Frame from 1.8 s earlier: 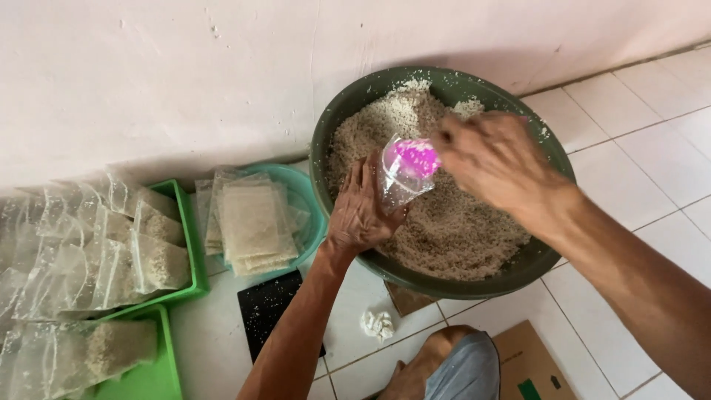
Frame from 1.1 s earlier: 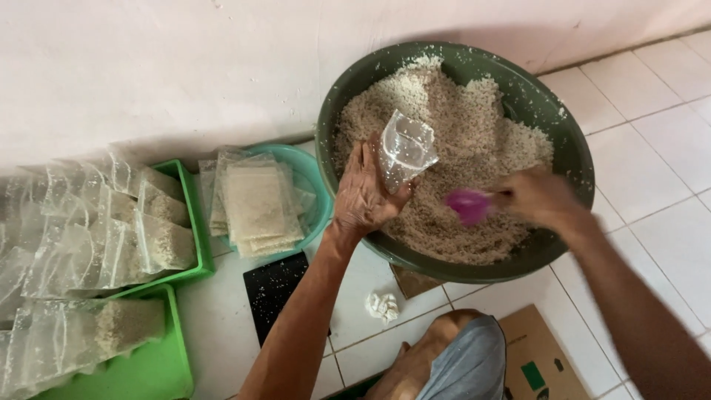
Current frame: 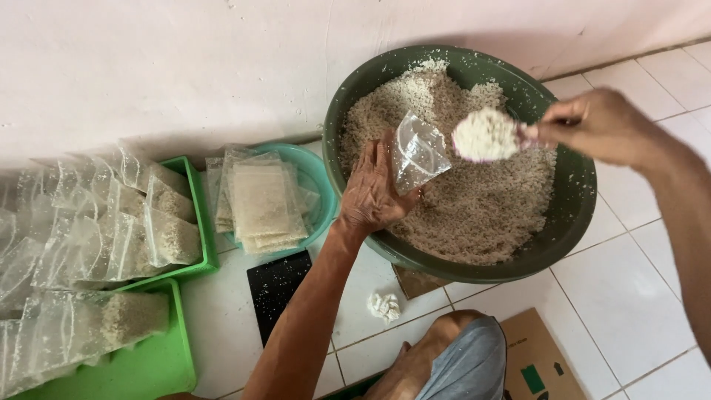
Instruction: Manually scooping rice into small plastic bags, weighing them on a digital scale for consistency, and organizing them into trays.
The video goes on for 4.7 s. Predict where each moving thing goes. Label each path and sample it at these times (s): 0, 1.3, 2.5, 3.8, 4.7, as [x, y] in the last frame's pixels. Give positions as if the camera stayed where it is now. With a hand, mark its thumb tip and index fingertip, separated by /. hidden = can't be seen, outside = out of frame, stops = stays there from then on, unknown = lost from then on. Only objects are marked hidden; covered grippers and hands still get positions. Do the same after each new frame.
pink plastic scoop: [497, 134] [474, 100] [465, 161] [472, 104] [444, 201]
left hand: [423, 186]/[388, 126] [419, 173]/[385, 123] [424, 182]/[385, 124] stops
right hand: [544, 131]/[541, 139] [510, 96]/[521, 104] [489, 162]/[495, 168] [515, 99]/[506, 82] [470, 204]/[471, 204]

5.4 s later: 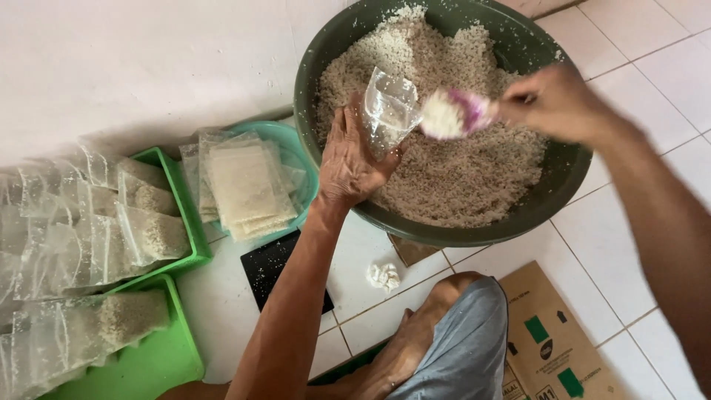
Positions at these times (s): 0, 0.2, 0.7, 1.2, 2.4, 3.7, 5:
pink plastic scoop: [464, 112] [470, 64] [415, 75] [475, 70] [468, 177] stops
clear zip bag of rice: [390, 112] [392, 114] [391, 116] [389, 114] [412, 112] [439, 88] [437, 85]
left hand: [405, 150]/[360, 90] [404, 150]/[359, 90] [402, 147]/[358, 91] [401, 148]/[354, 90] [350, 108]/[337, 83] [461, 161]/[414, 103] [458, 163]/[404, 107]
right hand: [501, 111]/[507, 108] [522, 60]/[523, 63] [458, 44]/[460, 53] [523, 71]/[527, 76] [448, 65]/[441, 78] [486, 48]/[484, 58] [477, 39]/[481, 45]

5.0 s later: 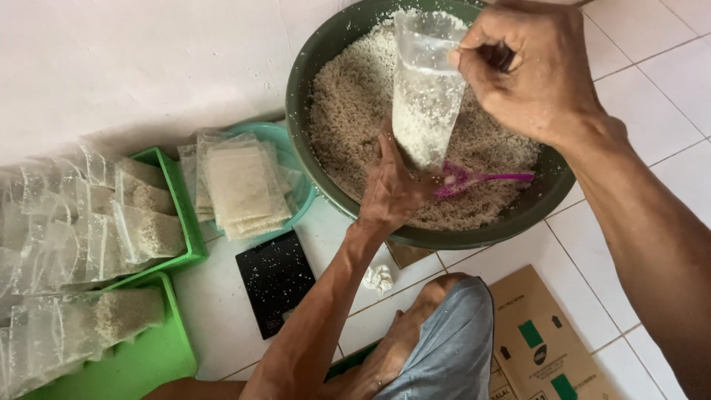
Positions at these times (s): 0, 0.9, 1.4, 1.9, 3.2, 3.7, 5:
clear zip bag of rice: [427, 94] [415, 107] [425, 116] [402, 117] [240, 288] [245, 286] [254, 286]
left hand: [448, 170]/[396, 114] [387, 134]/[345, 97] [385, 124]/[349, 86] [348, 105]/[348, 100] [199, 299]/[201, 297] [206, 305]/[197, 296] [465, 178]/[459, 187]
right hand: [465, 51]/[468, 57] [453, 75]/[455, 78] [458, 86]/[456, 88] [466, 67]/[466, 80] [261, 280]/[251, 280] [264, 293]/[248, 262] [500, 180]/[478, 149]

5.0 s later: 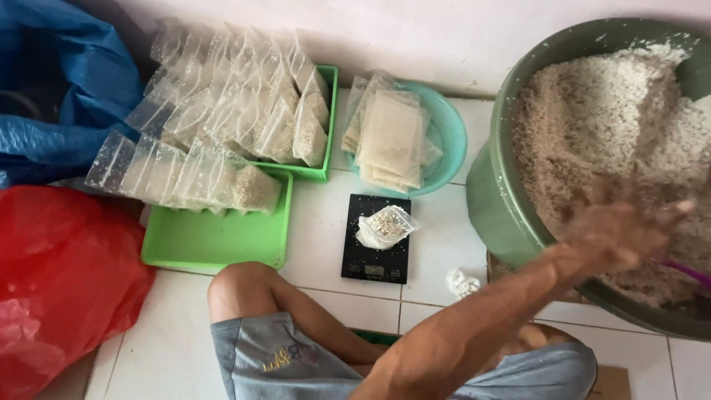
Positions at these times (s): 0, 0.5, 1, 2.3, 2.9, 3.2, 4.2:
left hand: [678, 238]/[654, 244] [706, 246]/[699, 248] unknown
right hand: outside/[702, 217] [698, 258]/[703, 226] unknown

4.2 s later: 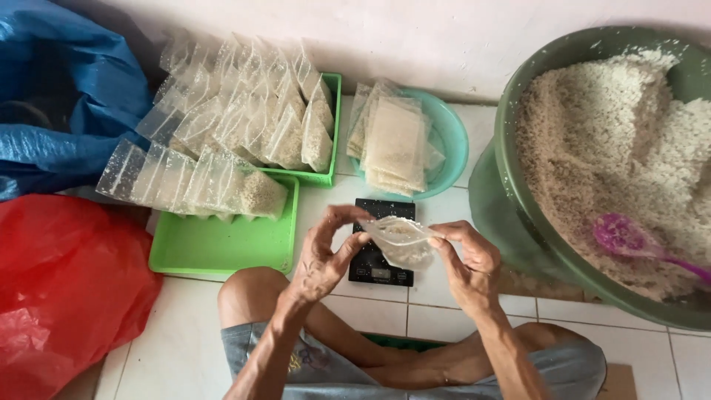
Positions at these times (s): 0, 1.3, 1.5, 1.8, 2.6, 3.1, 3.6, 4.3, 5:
clear zip bag of rice: [400, 241] [427, 298] [421, 297] [417, 298] [405, 295] [408, 295] [414, 292] [415, 284] [296, 208]
left hand: [373, 234]/[371, 214] [422, 285]/[419, 288] [414, 286]/[413, 288] [412, 291]/[403, 288] [396, 289]/[395, 288] [398, 287]/[394, 285] [390, 280]/[389, 282] [390, 294]/[385, 256] [305, 221]/[288, 215]
right hand: [431, 237]/[429, 234] [436, 293]/[441, 285] [430, 292]/[427, 281] [422, 293]/[420, 290] [413, 294]/[411, 288] [417, 294]/[417, 291] [433, 292]/[431, 289] [448, 273]/[442, 269] [418, 253]/[413, 243]

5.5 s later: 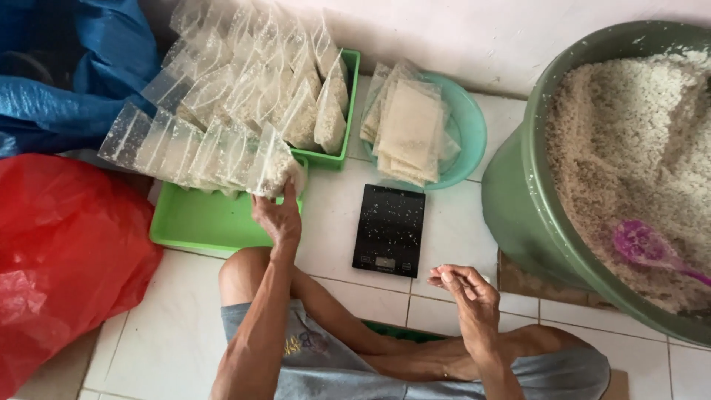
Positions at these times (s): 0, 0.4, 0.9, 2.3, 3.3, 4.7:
empty clear zip bag: hidden hidden hidden [413, 116] [413, 116] [448, 192]
left hand: [290, 182]/[267, 176] [304, 190]/[266, 189] [301, 173]/[270, 178] [395, 198]/[383, 185] [430, 150]/[412, 109] [498, 269]/[442, 189]
right hand: [446, 277]/[440, 271] [449, 285]/[444, 278] [454, 285]/[448, 279] [683, 273]/[704, 265] [649, 269]/[652, 261] [540, 215]/[540, 205]

